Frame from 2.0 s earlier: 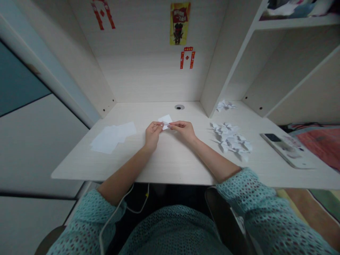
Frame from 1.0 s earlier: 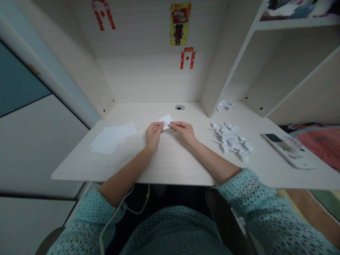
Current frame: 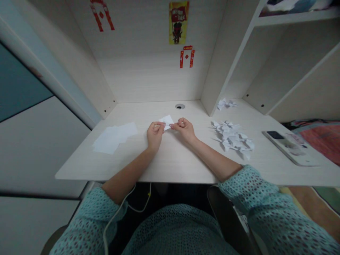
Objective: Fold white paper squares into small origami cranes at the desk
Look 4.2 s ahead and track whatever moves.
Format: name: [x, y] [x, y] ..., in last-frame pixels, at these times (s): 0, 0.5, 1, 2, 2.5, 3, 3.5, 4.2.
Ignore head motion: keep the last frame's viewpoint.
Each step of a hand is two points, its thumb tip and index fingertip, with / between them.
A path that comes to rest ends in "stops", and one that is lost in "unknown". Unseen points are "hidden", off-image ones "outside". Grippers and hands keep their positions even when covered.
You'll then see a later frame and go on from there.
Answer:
left hand: [166, 125]/[162, 125] [167, 125]/[159, 119] [168, 125]/[160, 116] [166, 124]/[162, 116] [169, 126]/[163, 117] [170, 127]/[168, 120] stops
right hand: [172, 126]/[179, 125] [172, 126]/[182, 127] [170, 127]/[174, 119] [171, 126]/[170, 124] [174, 123]/[173, 123] [175, 124]/[173, 120] [173, 126]/[172, 121] [172, 126]/[173, 124]

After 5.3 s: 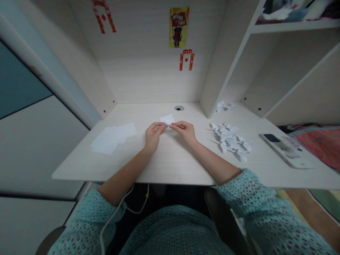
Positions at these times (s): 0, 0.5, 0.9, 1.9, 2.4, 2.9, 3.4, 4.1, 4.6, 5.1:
left hand: [165, 125]/[164, 125] [164, 124]/[163, 125] [164, 124]/[163, 124] [165, 125]/[161, 124] [166, 125]/[159, 127] [163, 123]/[155, 127] [162, 125]/[158, 127] [168, 128]/[167, 121] [167, 127]/[166, 122] [165, 127]/[166, 125]

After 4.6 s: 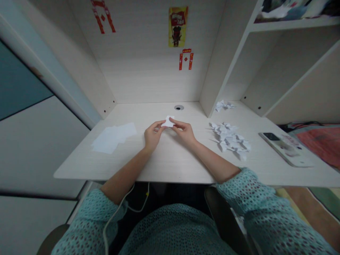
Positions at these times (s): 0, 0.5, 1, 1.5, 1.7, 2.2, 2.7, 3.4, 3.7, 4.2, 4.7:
left hand: [167, 127]/[166, 121] [164, 127]/[165, 124] [166, 126]/[166, 124] [165, 126]/[165, 123] [164, 125]/[164, 121] [163, 125]/[163, 121] [164, 125]/[162, 120] [167, 127]/[166, 122] [168, 128]/[165, 124] [170, 130]/[168, 127] [170, 132]/[171, 132]
right hand: [172, 127]/[169, 119] [171, 128]/[170, 124] [171, 126]/[172, 126] [171, 126]/[171, 126] [170, 126]/[170, 126] [170, 126]/[170, 126] [170, 126]/[171, 127] [172, 126]/[173, 126] [170, 127]/[173, 127] [172, 127]/[179, 127] [168, 131]/[169, 131]

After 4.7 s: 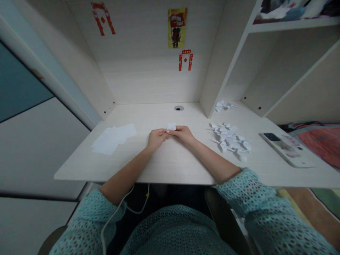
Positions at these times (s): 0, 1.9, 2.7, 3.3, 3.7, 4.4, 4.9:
left hand: [170, 133]/[171, 133] [172, 130]/[172, 134] [171, 131]/[170, 134] [169, 131]/[168, 128] [166, 128]/[167, 130] [164, 125]/[166, 127] [164, 125]/[166, 126]

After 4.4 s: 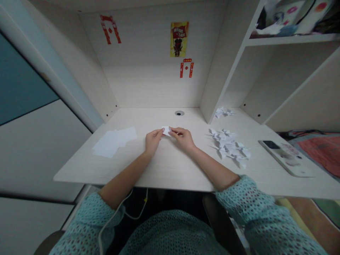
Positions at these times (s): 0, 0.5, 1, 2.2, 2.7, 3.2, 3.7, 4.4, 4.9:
left hand: [164, 130]/[166, 132] [165, 130]/[167, 131] [163, 129]/[166, 131] [170, 134]/[168, 124] [167, 132]/[166, 124] [167, 131]/[166, 125] [169, 133]/[170, 129] [171, 136]/[171, 130] [171, 136]/[170, 128]
right hand: [170, 133]/[169, 130] [174, 130]/[173, 129] [168, 135]/[170, 128] [171, 132]/[171, 135] [171, 130]/[172, 135] [173, 130]/[172, 128] [173, 134]/[170, 129] [173, 133]/[171, 131] [177, 130]/[174, 128]

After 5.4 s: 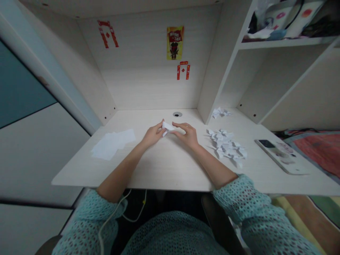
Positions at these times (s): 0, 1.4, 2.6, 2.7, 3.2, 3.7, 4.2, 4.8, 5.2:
partly folded white origami paper: [167, 128] [164, 132] [168, 134] [169, 134] [170, 134] [171, 133] [170, 135] [173, 130] [172, 132]
left hand: [167, 130]/[166, 120] [164, 132]/[166, 128] [166, 134]/[170, 130] [166, 134]/[170, 131] [165, 135]/[171, 131] [167, 136]/[170, 126] [167, 134]/[172, 134] [169, 133]/[166, 122] [171, 136]/[173, 133]
right hand: [172, 132]/[172, 124] [172, 134]/[168, 131] [169, 136]/[169, 126] [170, 135]/[169, 127] [171, 134]/[170, 129] [171, 134]/[169, 126] [168, 135]/[167, 129] [173, 130]/[172, 124] [172, 132]/[170, 126]

